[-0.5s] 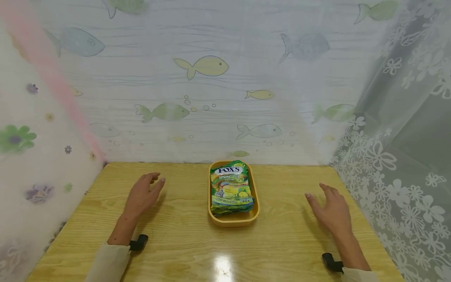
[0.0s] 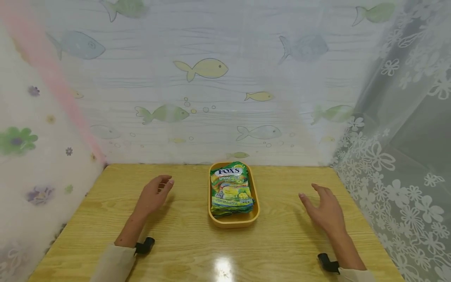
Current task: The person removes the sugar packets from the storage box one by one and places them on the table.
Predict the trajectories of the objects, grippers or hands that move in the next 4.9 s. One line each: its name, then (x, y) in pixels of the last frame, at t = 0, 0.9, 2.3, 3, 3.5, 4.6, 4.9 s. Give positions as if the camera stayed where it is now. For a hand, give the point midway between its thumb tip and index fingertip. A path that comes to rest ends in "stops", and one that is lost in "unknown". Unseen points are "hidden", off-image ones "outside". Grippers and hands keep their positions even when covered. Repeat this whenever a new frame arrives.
left hand: (170, 179) (190, 180) (205, 175) (207, 172) stops
right hand: (304, 190) (285, 184) (264, 178) (252, 172) (243, 170) (237, 182) (237, 182)

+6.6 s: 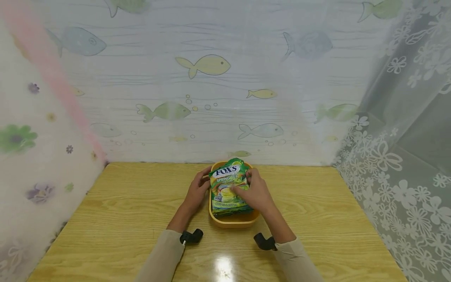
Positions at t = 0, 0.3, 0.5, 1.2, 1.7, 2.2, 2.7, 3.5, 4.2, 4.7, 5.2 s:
green Fox's Spring Tea candy packet: (230, 183) (230, 183) (229, 183) (235, 182) (249, 179) (264, 174) (276, 173) (281, 177) (279, 182) (277, 184) (276, 186)
right hand: (236, 182) (236, 177) (235, 177) (240, 175) (254, 172) (271, 168) (282, 166) (286, 171) (284, 175) (282, 177) (280, 179)

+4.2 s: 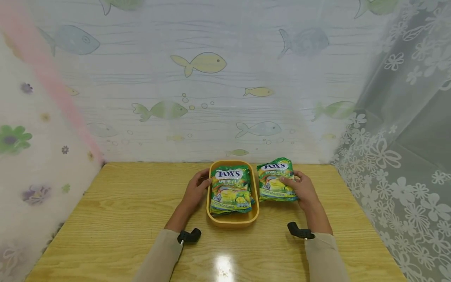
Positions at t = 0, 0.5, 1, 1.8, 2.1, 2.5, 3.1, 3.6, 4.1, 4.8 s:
right hand: (282, 173) (280, 176) (278, 178) (285, 179) (287, 180) (293, 180) (292, 173) (288, 170) (275, 170) (259, 173)

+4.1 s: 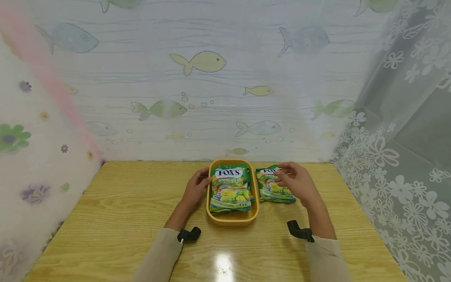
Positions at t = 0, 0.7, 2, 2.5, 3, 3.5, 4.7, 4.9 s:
right hand: (275, 169) (259, 171) (245, 180) (245, 180) (241, 180) (240, 180) (235, 182) (236, 182)

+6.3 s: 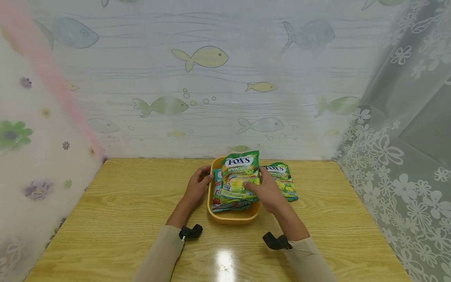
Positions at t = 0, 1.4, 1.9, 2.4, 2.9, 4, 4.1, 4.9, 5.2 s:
green Fox's Spring Tea candy packet: (240, 175) (267, 164) (279, 162) (289, 160) (296, 160) (309, 164) (310, 164) (314, 169) (315, 172)
right hand: (247, 173) (275, 161) (287, 159) (297, 158) (304, 158) (320, 162) (321, 162) (324, 168) (325, 171)

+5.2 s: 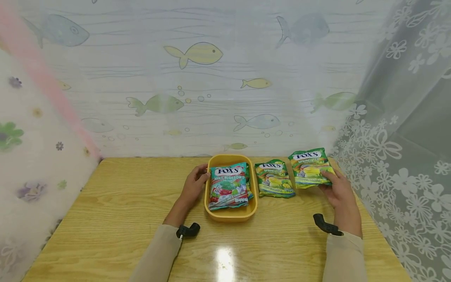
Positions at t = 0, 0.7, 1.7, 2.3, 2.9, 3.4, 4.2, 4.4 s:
green Fox's Spring Tea candy packet: (311, 168) (311, 172) (308, 175) stops
right hand: (322, 168) (321, 171) (320, 175) (326, 173) (327, 167) (320, 161) (306, 158) (302, 157)

